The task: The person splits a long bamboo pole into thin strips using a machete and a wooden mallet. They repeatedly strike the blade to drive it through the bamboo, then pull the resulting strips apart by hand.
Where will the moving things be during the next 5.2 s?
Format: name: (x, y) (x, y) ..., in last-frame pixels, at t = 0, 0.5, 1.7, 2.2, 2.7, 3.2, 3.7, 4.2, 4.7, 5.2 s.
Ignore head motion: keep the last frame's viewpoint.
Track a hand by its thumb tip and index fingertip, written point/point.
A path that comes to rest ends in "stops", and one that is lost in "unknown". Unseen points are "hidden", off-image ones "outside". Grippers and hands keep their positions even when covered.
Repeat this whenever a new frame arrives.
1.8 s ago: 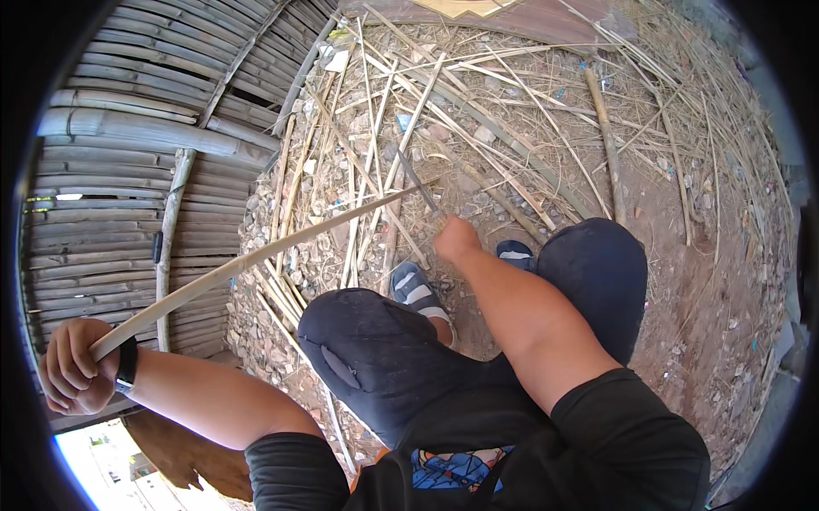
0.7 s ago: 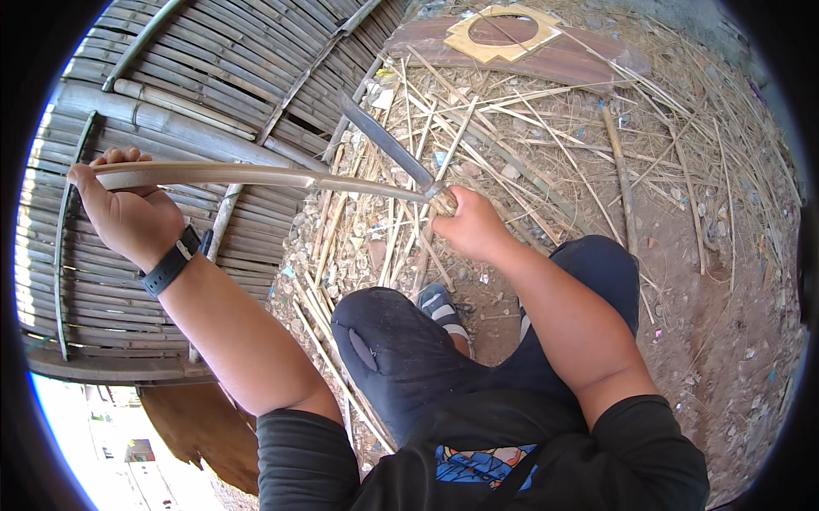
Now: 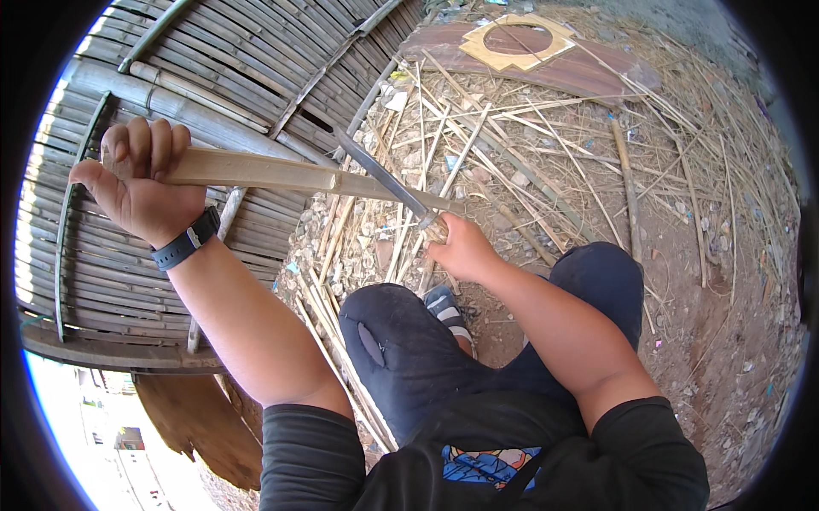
long bamboo slat: (330, 180) (324, 185) (291, 199) (289, 201) (295, 196) (316, 119) (331, 111) (330, 115) (311, 115) (213, 16)
machete with wooden handle: (397, 190) (394, 194) (421, 217) (398, 213) (429, 210) (449, 66) outside outside outside (181, 7)
left hand: (69, 184)/(124, 158) (77, 177)/(117, 171) (98, 204)/(114, 218) (96, 206)/(115, 219) (103, 201)/(115, 210) (250, 12)/(252, 3) outside outside (230, 59)/(211, 51) (237, 54)/(278, 79)
right hand: (431, 248)/(438, 230) (423, 249)/(432, 234) (437, 264)/(447, 253) (415, 255)/(428, 248) (434, 253)/(449, 248) (460, 134)/(481, 133) outside (290, 15)/(347, 24) (281, 27)/outside (243, 116)/outside

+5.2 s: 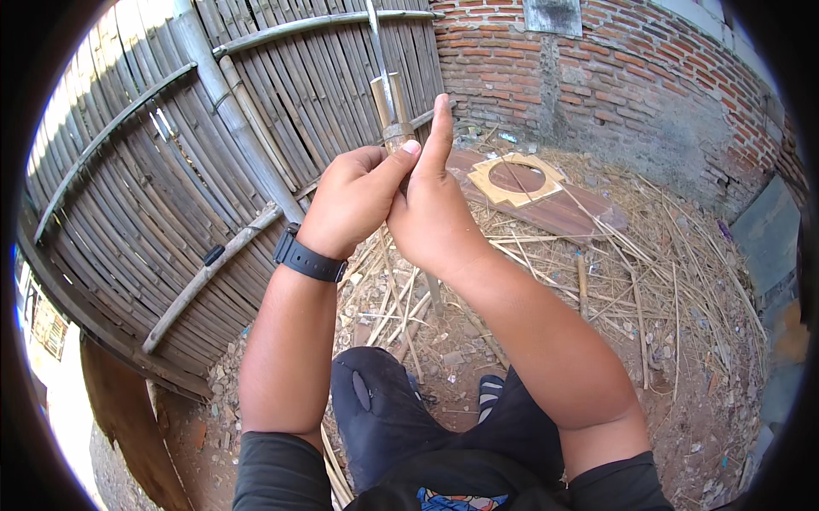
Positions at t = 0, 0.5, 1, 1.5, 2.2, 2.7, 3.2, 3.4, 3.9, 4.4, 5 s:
long bamboo slat: (398, 109) (401, 189) (396, 187) (397, 190) (426, 216) (409, 215) (389, 213) (396, 210) (408, 197) (405, 206) (400, 209)
machete with wooden handle: (388, 87) (359, 99) (336, 116) (335, 119) (350, 122) (282, 97) (259, 97) (273, 87) (346, 83) (362, 77) (358, 84)
thick wooden stick mallet: (582, 286) (582, 286) (582, 286) (582, 286) (582, 286) (586, 320) (583, 325) (581, 324) (651, 213) (751, 109) (580, 77)
left hand: (410, 148)/(411, 172) (342, 152)/(364, 173) (321, 160)/(342, 181) (317, 164)/(339, 185) (328, 156)/(344, 181) (258, 136)/(275, 145) (237, 135)/(248, 135) (249, 128)/(262, 135) (321, 110)/(327, 143) (340, 104)/(341, 142) (335, 110)/(340, 150)
right hand: (391, 184)/(452, 107) (389, 203)/(413, 163) (387, 199)/(398, 188) (387, 201)/(398, 189) (456, 220)/(473, 195) (572, 397)/(584, 393) (572, 407)/(583, 402) (577, 403)/(589, 398) (649, 337)/(649, 343) (747, 197)/(737, 189) (699, 234)/(712, 234)

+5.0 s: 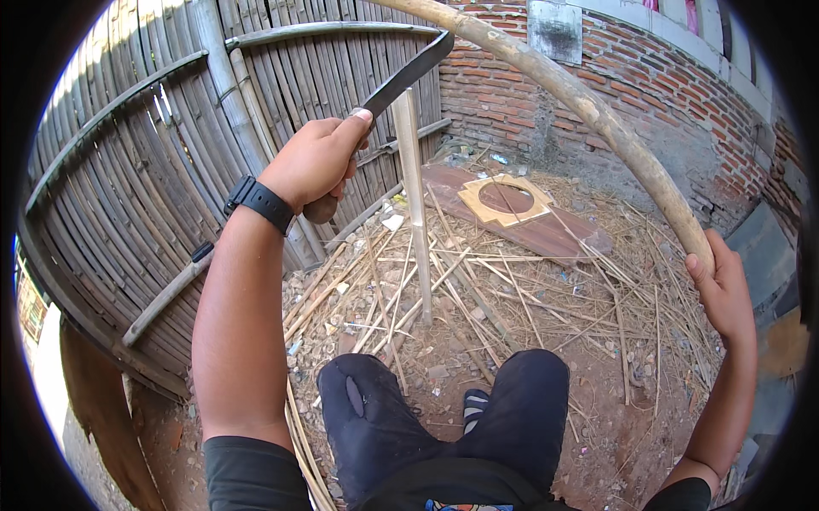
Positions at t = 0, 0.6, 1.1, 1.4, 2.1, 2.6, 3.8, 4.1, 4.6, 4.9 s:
long bamboo slat: (417, 217) (407, 219) (410, 222) (405, 222) (399, 228) (401, 226) (403, 225) (411, 228) (417, 222) (420, 222)
machete with wooden handle: (390, 91) (376, 92) (380, 95) (373, 99) (365, 102) (370, 103) (389, 187) (400, 189) (411, 207) (414, 206)
thick wooden stick mallet: (591, 109) (564, 122) (719, 118) (553, 111) (541, 106) (751, 115) (487, 179) (610, 164) (487, 189) (566, 190)
thin bamboo strip: hidden hidden hidden hidden hidden hidden (403, 176) (413, 178) (422, 176) (426, 180)
left hand: (367, 113)/(363, 153) (353, 113)/(345, 152) (357, 118)/(353, 159) (351, 119)/(343, 160) (348, 122)/(324, 167) (346, 130)/(337, 174) (371, 215)/(350, 242) (379, 218)/(358, 241) (395, 235)/(373, 255) (400, 238)/(376, 256)
right hand: (689, 253)/(699, 254) (668, 262)/(680, 263) (712, 206)/(704, 209) (659, 249)/(670, 252) (658, 242)/(668, 246) (741, 165)/(728, 163) (593, 287)/(604, 287) (625, 242)/(622, 229) (577, 292)/(587, 285) (585, 263)/(586, 258)

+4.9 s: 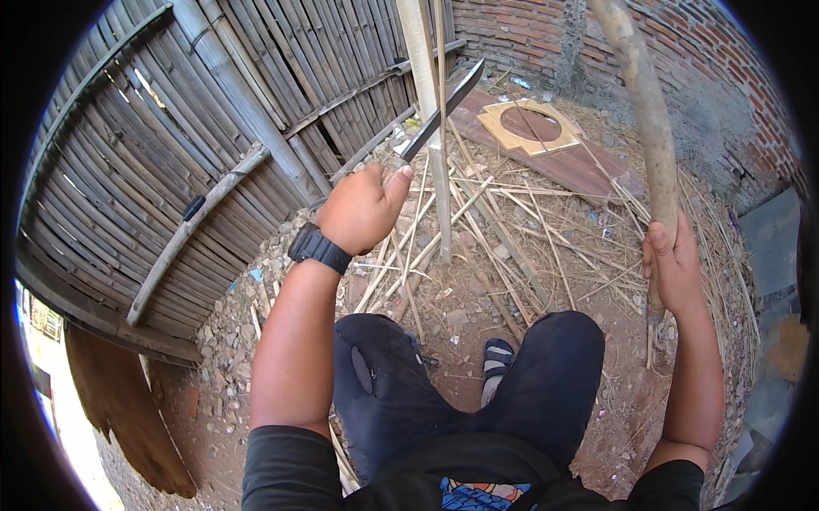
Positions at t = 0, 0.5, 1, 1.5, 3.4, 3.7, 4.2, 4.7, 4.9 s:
long bamboo slat: (435, 151) (429, 144) (414, 133) (398, 120) (420, 150) (413, 150) (390, 157) (330, 178) (331, 178)
machete with wooden handle: (427, 130) (432, 169) (431, 188) (427, 180) (460, 209) (453, 217) (434, 225) (410, 229) (427, 238)
thick wooden stick mallet: (654, 128) (528, 142) (504, 196) (607, 276) (622, 306) stops
thin bamboo strip: (443, 96) (436, 101) (421, 98) (402, 86) (448, 122) (434, 125) (414, 131) (342, 168) (354, 144)
left hand: (410, 172)/(380, 195) (418, 204)/(394, 222) (417, 213)/(396, 232) (415, 209)/(417, 233) (402, 102)/(393, 115) (396, 102)/(387, 114) (361, 110)/(359, 120) (291, 144)/(288, 144) (293, 143)/(290, 142)
right hand: (649, 224)/(644, 214) (599, 250)/(607, 258) (571, 272)/(581, 270) (614, 337)/(626, 339) (480, 230)/(485, 232) (472, 240)/(480, 243) (453, 255)/(464, 254) (435, 263)/(447, 262) (444, 273)/(455, 271)

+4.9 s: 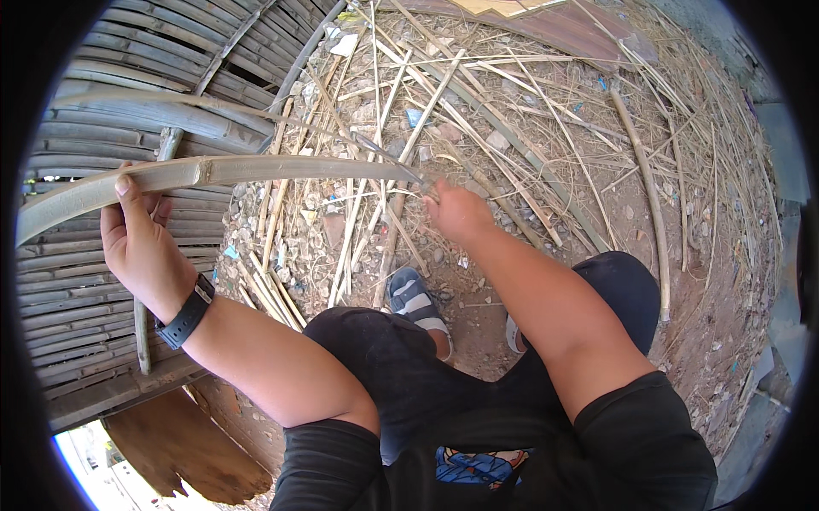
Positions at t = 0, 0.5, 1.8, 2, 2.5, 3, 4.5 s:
long bamboo slat: (202, 171) (189, 177) (184, 199) (180, 201) (178, 201) (197, 234) (236, 273)
machete with wooden handle: (390, 160) (401, 166) (405, 167) (406, 171) (431, 180) (438, 105) (559, 62)
thin bamboo strip: (211, 103) (218, 158) (255, 65) (220, 133) (217, 138) (178, 216) (264, 256)
left hand: (120, 179)/(129, 167) (115, 188)/(123, 179) (122, 211)/(123, 199) (121, 212)/(122, 202) (118, 214)/(122, 203) (95, 349)/(98, 343) (108, 393)/(125, 382)
right hand: (426, 201)/(440, 191) (430, 200)/(443, 192) (435, 198)/(446, 194) (433, 207)/(445, 201) (451, 208)/(464, 204) (475, 147)/(490, 139) (567, 92)/(568, 113)

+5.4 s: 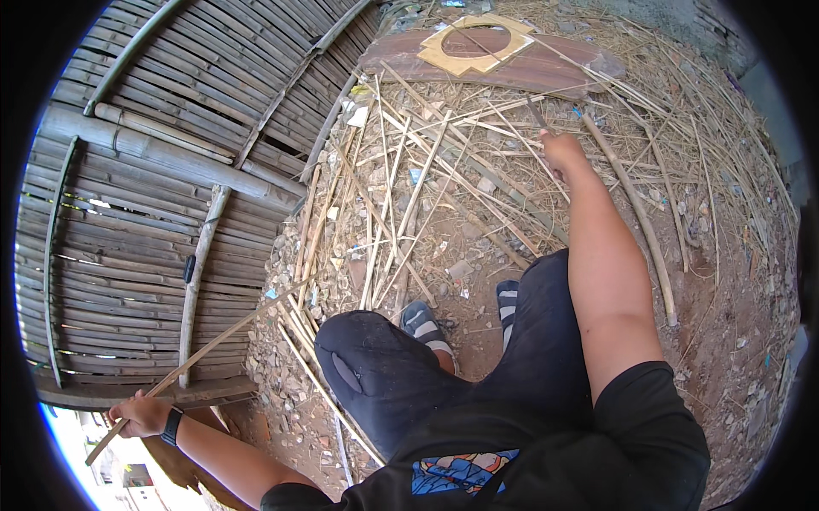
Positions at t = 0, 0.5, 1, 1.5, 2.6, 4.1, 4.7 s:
long bamboo slat: (224, 336) (247, 283) (273, 225) (284, 262) (261, 266) (253, 274) (252, 274)
machete with wooden handle: (539, 120) (493, 112) (486, 113) (434, 126) (346, 244) (396, 247) (383, 258)
left hand: (112, 405)/(111, 409) (120, 288)/(122, 276) (133, 229)/(138, 220) (84, 325)/(124, 270) (95, 326)/(130, 293) (99, 324)/(127, 303) (97, 332)/(130, 299)
right hand: (540, 130)/(546, 148) (508, 129)/(522, 137) (501, 132)/(516, 136) (466, 152)/(481, 145) (390, 296)/(393, 278) (416, 295)/(424, 283) (427, 301)/(434, 283)

